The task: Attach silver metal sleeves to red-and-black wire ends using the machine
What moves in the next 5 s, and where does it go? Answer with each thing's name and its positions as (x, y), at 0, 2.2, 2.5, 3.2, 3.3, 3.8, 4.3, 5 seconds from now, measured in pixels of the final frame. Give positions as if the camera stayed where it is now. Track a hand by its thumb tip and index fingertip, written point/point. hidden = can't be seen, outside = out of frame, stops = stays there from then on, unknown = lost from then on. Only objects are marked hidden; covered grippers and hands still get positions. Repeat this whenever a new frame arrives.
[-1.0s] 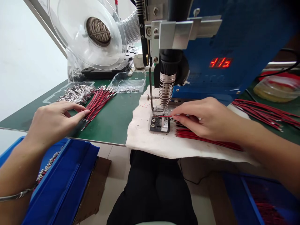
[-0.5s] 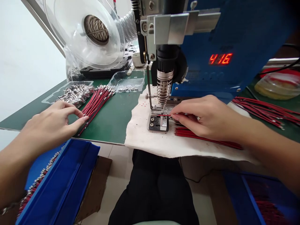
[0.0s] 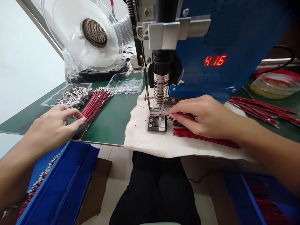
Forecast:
red-and-black wire with silver sleeve: hidden hidden hidden (132, 141) (134, 135) (131, 129) (103, 108) hidden

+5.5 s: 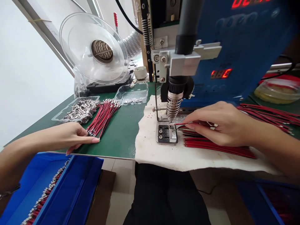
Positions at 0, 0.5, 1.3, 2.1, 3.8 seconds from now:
left hand: (99, 144)/(71, 150) (93, 113)/(84, 113) (84, 105)/(76, 108) (86, 107)/(79, 108) (89, 105)/(81, 106)
right hand: (189, 124)/(184, 126) (189, 124)/(184, 127) (191, 124)/(186, 127) (189, 126)/(183, 127) (190, 127)/(189, 131)

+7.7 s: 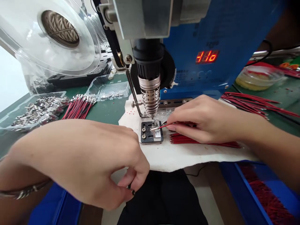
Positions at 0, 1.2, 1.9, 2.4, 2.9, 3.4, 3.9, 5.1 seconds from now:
red-and-black wire with silver sleeve: (164, 126) (168, 124) (168, 126) (166, 132) (164, 132) (165, 134) (164, 131) (164, 134)
small silver metal sleeve: (132, 191) (131, 157) (127, 151) (140, 137) (149, 137) (146, 136) (149, 136) (149, 136)
left hand: (113, 190)/(122, 199) (126, 164)/(126, 159) (121, 172)/(128, 152) (141, 144)/(128, 145) (154, 140)/(139, 142) (152, 141)/(133, 143) (155, 141)/(138, 142) (154, 140)/(138, 141)
right hand: (170, 127)/(170, 131) (173, 127)/(186, 133) (168, 126)/(174, 133) (170, 129)/(175, 133) (170, 130)/(175, 133) (169, 133)/(176, 135) (169, 130)/(175, 132) (168, 134)/(177, 134)

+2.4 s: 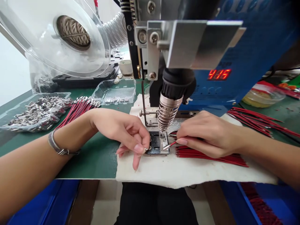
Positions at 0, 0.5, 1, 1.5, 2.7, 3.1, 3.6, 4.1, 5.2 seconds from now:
red-and-black wire with silver sleeve: (173, 144) (172, 144) (172, 147) (171, 143) (171, 146) (170, 146) (170, 146) (173, 153) (172, 140)
small silver metal sleeve: (148, 149) (157, 149) (155, 148) (158, 149) (158, 148) hidden hidden hidden hidden
left hand: (150, 157)/(135, 156) (164, 154)/(146, 154) (161, 155)/(141, 155) (165, 154)/(146, 154) (163, 154)/(146, 153) (163, 156)/(146, 155) (158, 154)/(149, 157) (155, 160)/(149, 157) (68, 111)/(63, 111)
right hand: (179, 142)/(183, 146) (179, 143)/(183, 145) (178, 146)/(184, 148) (178, 143)/(182, 145) (177, 147)/(185, 147) (175, 146)/(182, 145) (176, 143)/(187, 144) (178, 149)/(189, 151) (183, 137)/(183, 143)

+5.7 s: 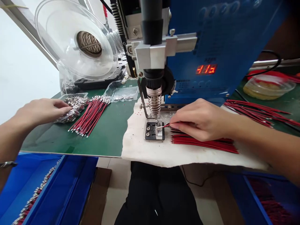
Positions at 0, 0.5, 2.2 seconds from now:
left hand: (75, 109)/(67, 110) (74, 105)/(70, 106) (98, 129)/(91, 135)
right hand: (175, 125)/(174, 129) (172, 129)/(173, 132) (171, 131)/(172, 134)

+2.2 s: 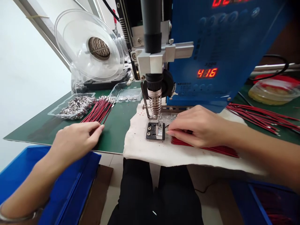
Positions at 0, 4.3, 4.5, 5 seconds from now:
left hand: (103, 126)/(96, 132) (153, 160)/(154, 158) (154, 164)/(156, 161) (103, 198)/(116, 184)
right hand: (170, 131)/(172, 134) (168, 129)/(170, 132) (167, 129)/(170, 131) (169, 129)/(182, 129)

